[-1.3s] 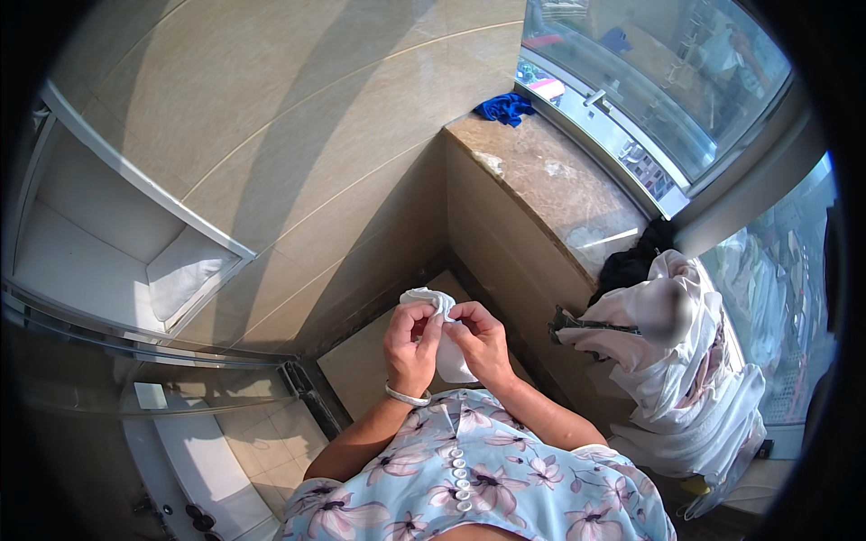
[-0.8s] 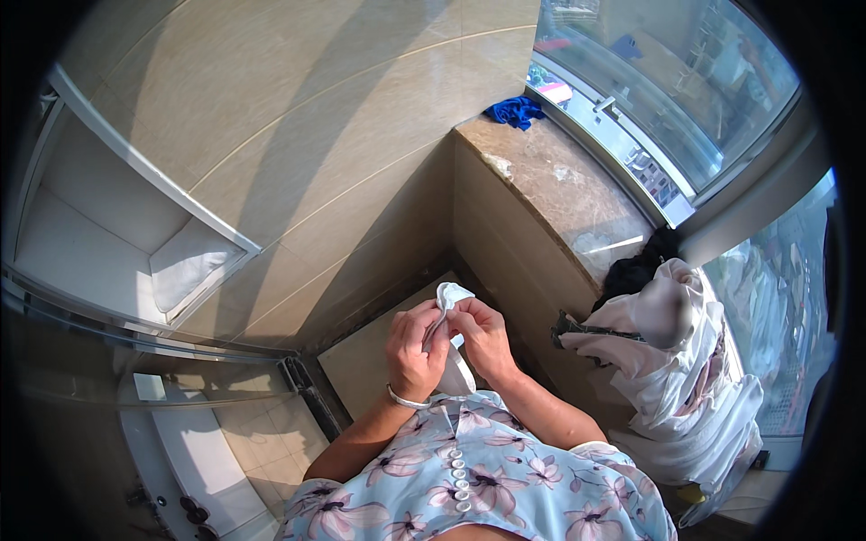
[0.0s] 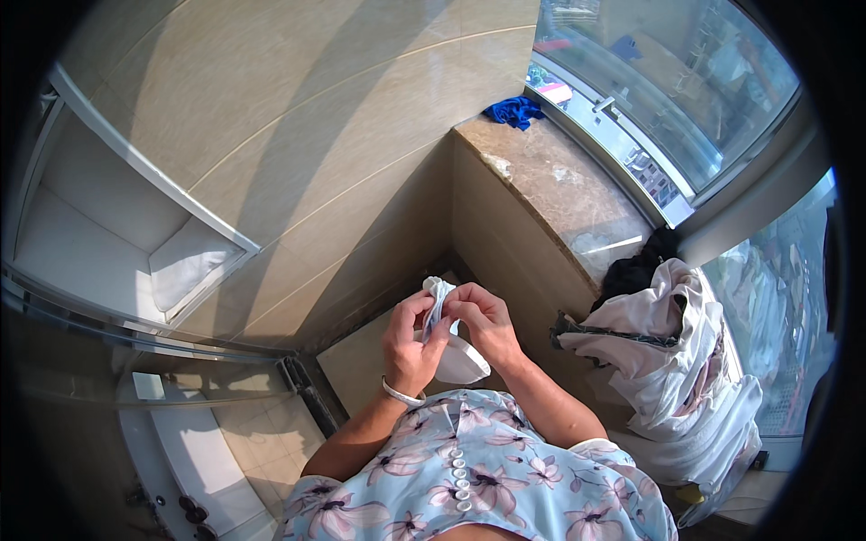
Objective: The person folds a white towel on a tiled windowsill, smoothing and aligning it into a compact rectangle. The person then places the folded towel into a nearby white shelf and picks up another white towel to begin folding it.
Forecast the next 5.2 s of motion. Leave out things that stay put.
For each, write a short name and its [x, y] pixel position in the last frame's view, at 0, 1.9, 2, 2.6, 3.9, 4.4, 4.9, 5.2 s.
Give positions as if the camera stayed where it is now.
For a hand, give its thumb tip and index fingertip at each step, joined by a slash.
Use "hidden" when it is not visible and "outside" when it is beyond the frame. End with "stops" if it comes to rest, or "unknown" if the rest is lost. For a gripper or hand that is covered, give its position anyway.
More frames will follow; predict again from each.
white towel: [452, 341] [456, 312] [458, 312] [449, 257] [419, 325] [441, 301] [430, 323] [446, 317]
left hand: [436, 316]/[431, 302] [413, 296]/[425, 271] [417, 293]/[430, 270] [389, 261]/[379, 233] [415, 284]/[411, 276] [400, 320]/[399, 306] [403, 343]/[400, 317] [421, 351]/[414, 326]
right hand: [451, 305]/[447, 306] [521, 278]/[507, 263] [525, 279]/[511, 265] [517, 232]/[513, 226] [419, 307]/[417, 277] [453, 284]/[447, 271] [461, 285]/[452, 274] [460, 293]/[453, 280]

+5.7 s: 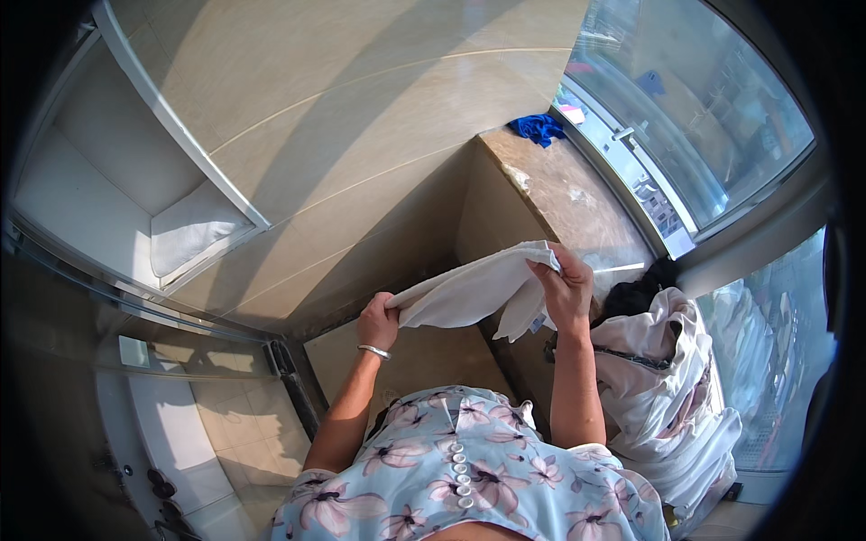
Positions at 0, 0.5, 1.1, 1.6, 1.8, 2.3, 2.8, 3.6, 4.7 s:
white towel: [476, 289] [511, 269] [570, 237] [572, 224] [576, 228] [575, 231] [577, 224] [573, 229] [569, 225]
left hand: [397, 306]/[396, 299] [398, 245]/[399, 238] [516, 164]/[516, 162] [529, 176]/[527, 172] [518, 190]/[518, 185] [512, 202]/[516, 199] [526, 178]/[527, 174] [545, 168]/[544, 163] [567, 212]/[568, 188]
right hand: [525, 264]/[525, 253] [587, 258]/[584, 253] [626, 264]/[620, 264] [619, 245]/[628, 244] [574, 193]/[576, 192] [554, 176]/[554, 177] [566, 185]/[574, 181] [514, 202]/[521, 197] [585, 227]/[603, 227]

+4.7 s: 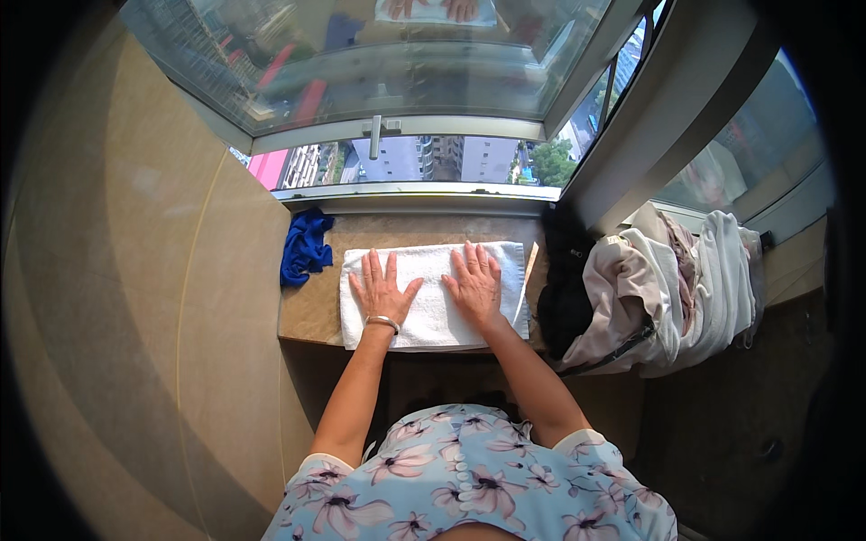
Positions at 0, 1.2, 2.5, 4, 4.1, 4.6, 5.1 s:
white towel: [433, 295] [431, 292] [430, 290] [423, 294] [418, 296] [418, 300] [413, 295]
left hand: [416, 283]/[390, 256] [356, 325]/[353, 309] [399, 290]/[388, 275] [388, 297]/[377, 281] [386, 300]/[374, 285] [394, 318]/[379, 301] [380, 311]/[369, 293]
right hand: [446, 278]/[459, 252] [438, 313]/[439, 306] [447, 313]/[461, 284] [344, 245]/[351, 247] [339, 247]/[351, 253] [335, 265]/[343, 261] [400, 299]/[404, 273]

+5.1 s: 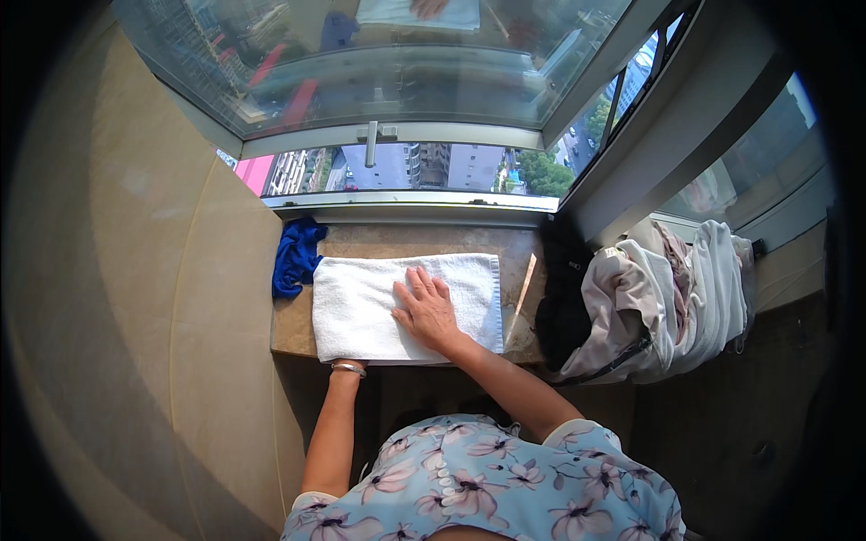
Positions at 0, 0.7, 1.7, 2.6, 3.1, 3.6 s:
white towel: [407, 307] [407, 311] [429, 307] [425, 302] [442, 306] [442, 306]
left hand: [373, 323]/[362, 304] [341, 367]/[338, 350] [417, 309]/[406, 282] [341, 270]/[338, 257] [357, 318]/[348, 301] [361, 311]/[349, 295]
right hand: [394, 312]/[399, 285] [483, 339]/[499, 331] [457, 308]/[462, 286] [434, 285]/[436, 268] [374, 309]/[380, 309] [362, 288]/[364, 288]

